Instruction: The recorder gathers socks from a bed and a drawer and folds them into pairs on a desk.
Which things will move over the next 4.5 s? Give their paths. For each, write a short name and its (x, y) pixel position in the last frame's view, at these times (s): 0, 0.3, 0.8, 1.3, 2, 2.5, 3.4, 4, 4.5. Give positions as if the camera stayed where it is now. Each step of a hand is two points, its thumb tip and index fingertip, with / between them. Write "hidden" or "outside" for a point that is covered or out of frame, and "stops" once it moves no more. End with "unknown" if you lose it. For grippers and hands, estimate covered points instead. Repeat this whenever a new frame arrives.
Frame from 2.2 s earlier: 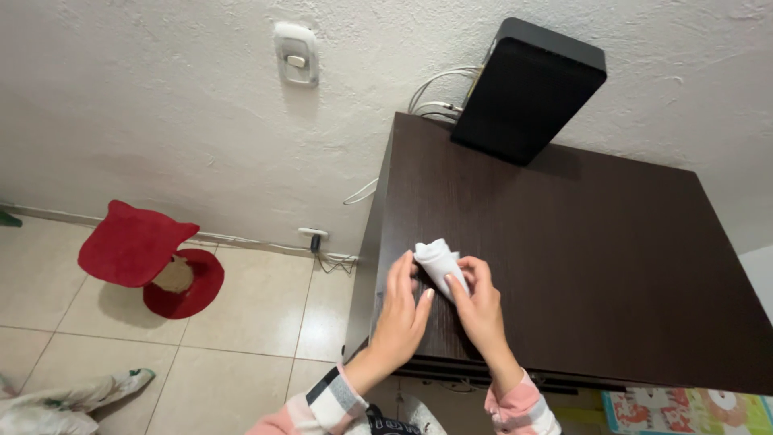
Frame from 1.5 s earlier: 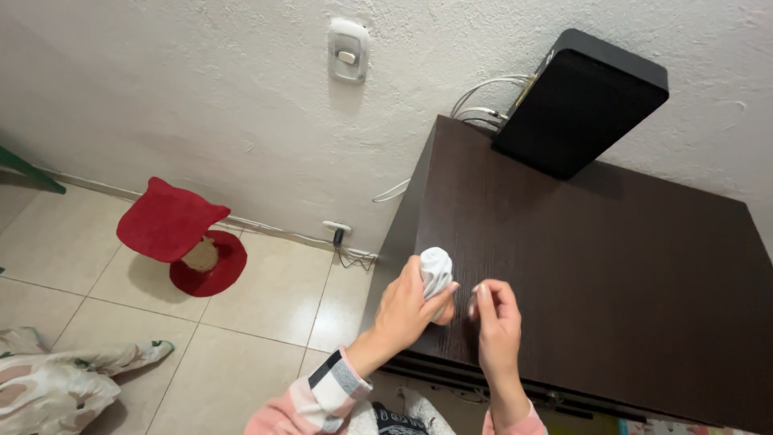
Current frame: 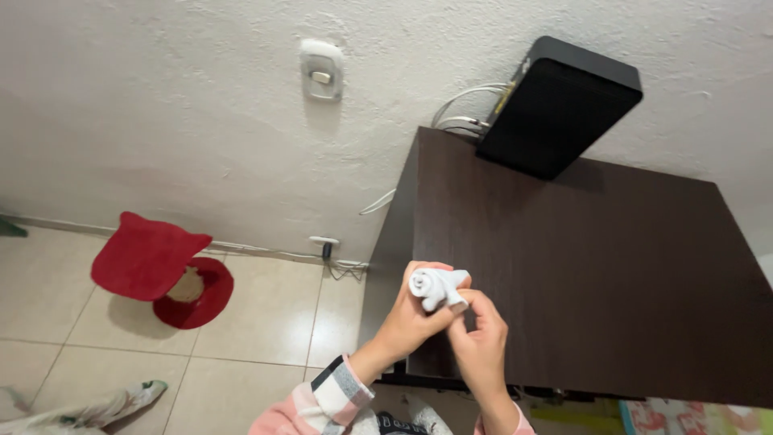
rolled white socks with orange patch: (437, 289) (444, 287) (448, 315) (444, 290) (376, 368) outside outside hidden hidden
left hand: (456, 302)/(447, 268) (450, 292)/(449, 272) (444, 286)/(464, 289) (422, 283)/(437, 274) (366, 392)/(354, 361) outside outside unknown
right hand: (451, 306)/(451, 299) (464, 312)/(470, 314) (477, 301)/(478, 311) (469, 305)/(446, 279) (379, 371)/(367, 350) outside outside unknown

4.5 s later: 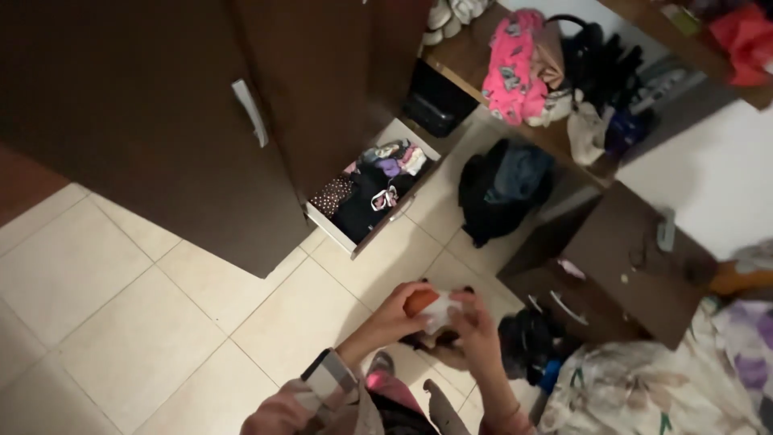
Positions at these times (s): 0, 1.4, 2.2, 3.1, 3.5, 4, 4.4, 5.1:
rolled white socks with orange patch: (430, 308) (363, 89) (282, 75) (255, 72) (256, 93) (286, 108) (286, 108) hidden
left hand: (425, 319)/(429, 287) (372, 104)/(370, 102) (272, 92)/(272, 94) (262, 105)/(258, 103) (278, 104)/(268, 103) (311, 127)/(303, 121) (340, 139)/(330, 141) (369, 184)/(363, 188)
right hand: (454, 314)/(454, 300) (372, 98)/(367, 92) (290, 79)/(282, 75) (256, 74)/(252, 74) (259, 100)/(252, 100) (311, 127)/(302, 130) (336, 131)/(334, 137) (345, 143)/(343, 150)

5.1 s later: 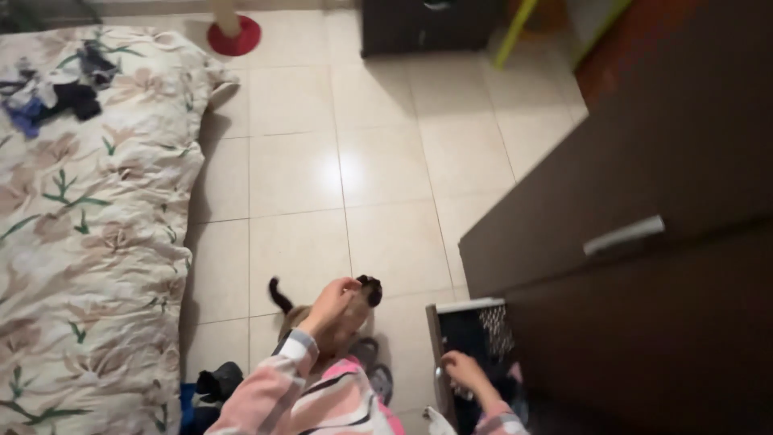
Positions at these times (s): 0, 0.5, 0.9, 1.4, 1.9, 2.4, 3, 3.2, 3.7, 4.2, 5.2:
white ankle sock with gray heel and toe: hidden hidden hidden hidden hidden hidden (68, 97) (68, 97) (55, 78) (25, 32) outside
left hand: (353, 292)/(358, 284) (328, 234)/(331, 234) (340, 181)/(345, 181) (260, 124)/(264, 153) (198, 101)/(209, 113) (113, 71)/(127, 74) (64, 92)/(74, 93) (61, 104)/(68, 103) (63, 113)/(73, 113) (2, 21)/(1, 28) outside
right hand: (446, 362)/(440, 354) (408, 279)/(402, 275) (378, 198)/(371, 197) (299, 108)/(296, 116) (217, 86)/(219, 95) (156, 72)/(157, 79) (99, 84)/(93, 86) (69, 79)/(55, 82) (52, 73)/(49, 71) (5, 14)/(1, 14) outside

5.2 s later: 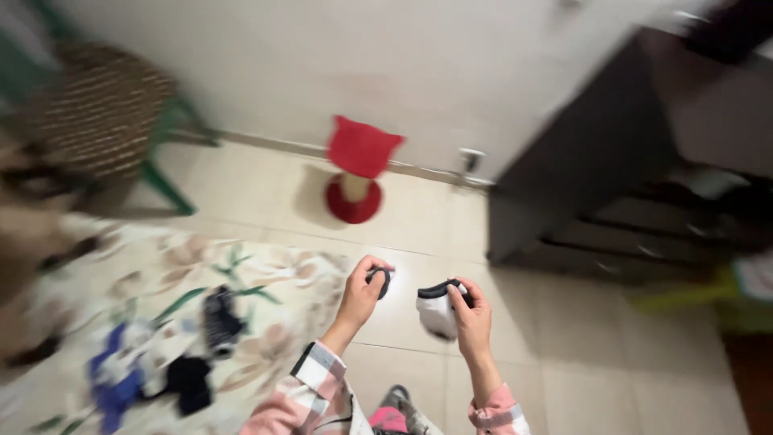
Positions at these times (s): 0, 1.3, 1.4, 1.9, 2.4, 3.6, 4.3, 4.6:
white ankle sock with gray heel and toe: (438, 309) (760, 164) outside outside outside outside stops
white ankle sock with gray heel and toe: (379, 280) (726, 164) (734, 157) (677, 152) (742, 144) (625, 175) (619, 179) (633, 197)
left hand: (383, 272)/(385, 269) (759, 125)/(745, 135) (765, 109)/(751, 119) (737, 131)/(731, 109) (753, 120)/(741, 105) (624, 184)/(615, 177) (590, 181)/(589, 178) (636, 203)/(642, 194)
right hand: (451, 287)/(453, 278) (737, 209)/(733, 203) outside (730, 132)/(739, 107) (754, 137)/(767, 121) (635, 178)/(632, 164) (642, 180)/(644, 164) (619, 160)/(613, 170)

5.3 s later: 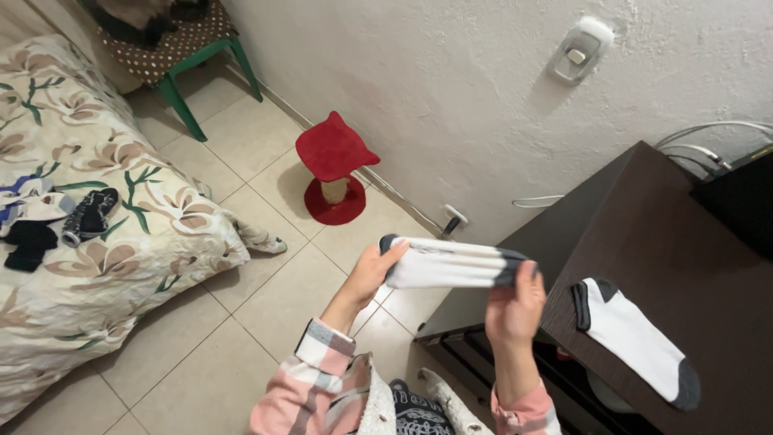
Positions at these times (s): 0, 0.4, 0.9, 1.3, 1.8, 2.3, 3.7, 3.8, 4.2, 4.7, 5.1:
white ankle sock with gray heel and toe: (453, 265) (437, 259) (431, 275) (424, 296) (447, 283) (445, 280) (468, 279) (473, 292) (501, 296) (550, 299) (649, 292)
left hand: (403, 245)/(415, 251) (341, 218)/(358, 216) (431, 278)/(437, 271) (434, 281)/(440, 272) (430, 261)/(437, 259) (440, 266)/(442, 246) (493, 289)/(488, 282) (501, 289)/(502, 282) (510, 268)/(513, 266) (549, 230)/(554, 234) (619, 233)/(647, 226)
right hand: (534, 263)/(517, 259) (534, 272)/(517, 267) (447, 287)/(450, 277) (443, 291)/(447, 277) (475, 276)/(473, 267) (463, 281)/(488, 255) (465, 309)/(474, 285) (465, 314)/(470, 292) (532, 334)/(529, 329) (572, 359)/(573, 349) (685, 334)/(702, 330)

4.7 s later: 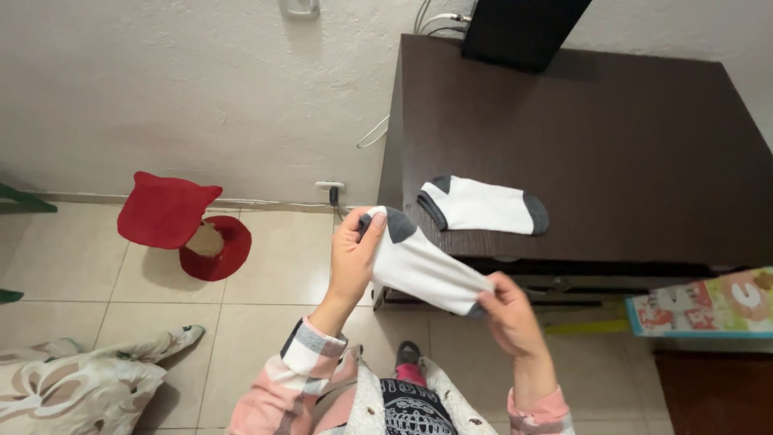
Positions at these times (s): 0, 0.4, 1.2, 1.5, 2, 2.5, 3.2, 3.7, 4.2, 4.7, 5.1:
white ankle sock with gray heel and toe: (484, 207) (484, 207) (460, 209) (467, 206) (472, 197) (477, 188) (477, 190) (485, 186) (480, 193) (470, 193) (475, 189)
white ankle sock with gray heel and toe: (425, 268) (488, 208) (480, 197) (484, 192) (485, 181) (488, 174) (487, 177) (495, 174) (490, 182) (481, 182) (487, 174)
left hand: (381, 219)/(388, 218) (435, 180)/(449, 163) (439, 177)/(444, 157) (481, 215)/(480, 193) (497, 258)/(510, 210) (497, 224)/(492, 208) (483, 209)/(478, 199) (485, 202)/(477, 188) (478, 196)/(472, 183) (450, 192)/(448, 188) (482, 226)/(492, 187)
right hand: (474, 299)/(471, 288) (531, 218)/(538, 206) (500, 223)/(499, 201) (507, 227)/(512, 207) (508, 250)/(515, 222) (510, 212)/(509, 205) (503, 216)/(505, 208) (504, 202)/(501, 200) (496, 210)/(494, 208) (498, 216)/(496, 205) (494, 209)/(486, 196)

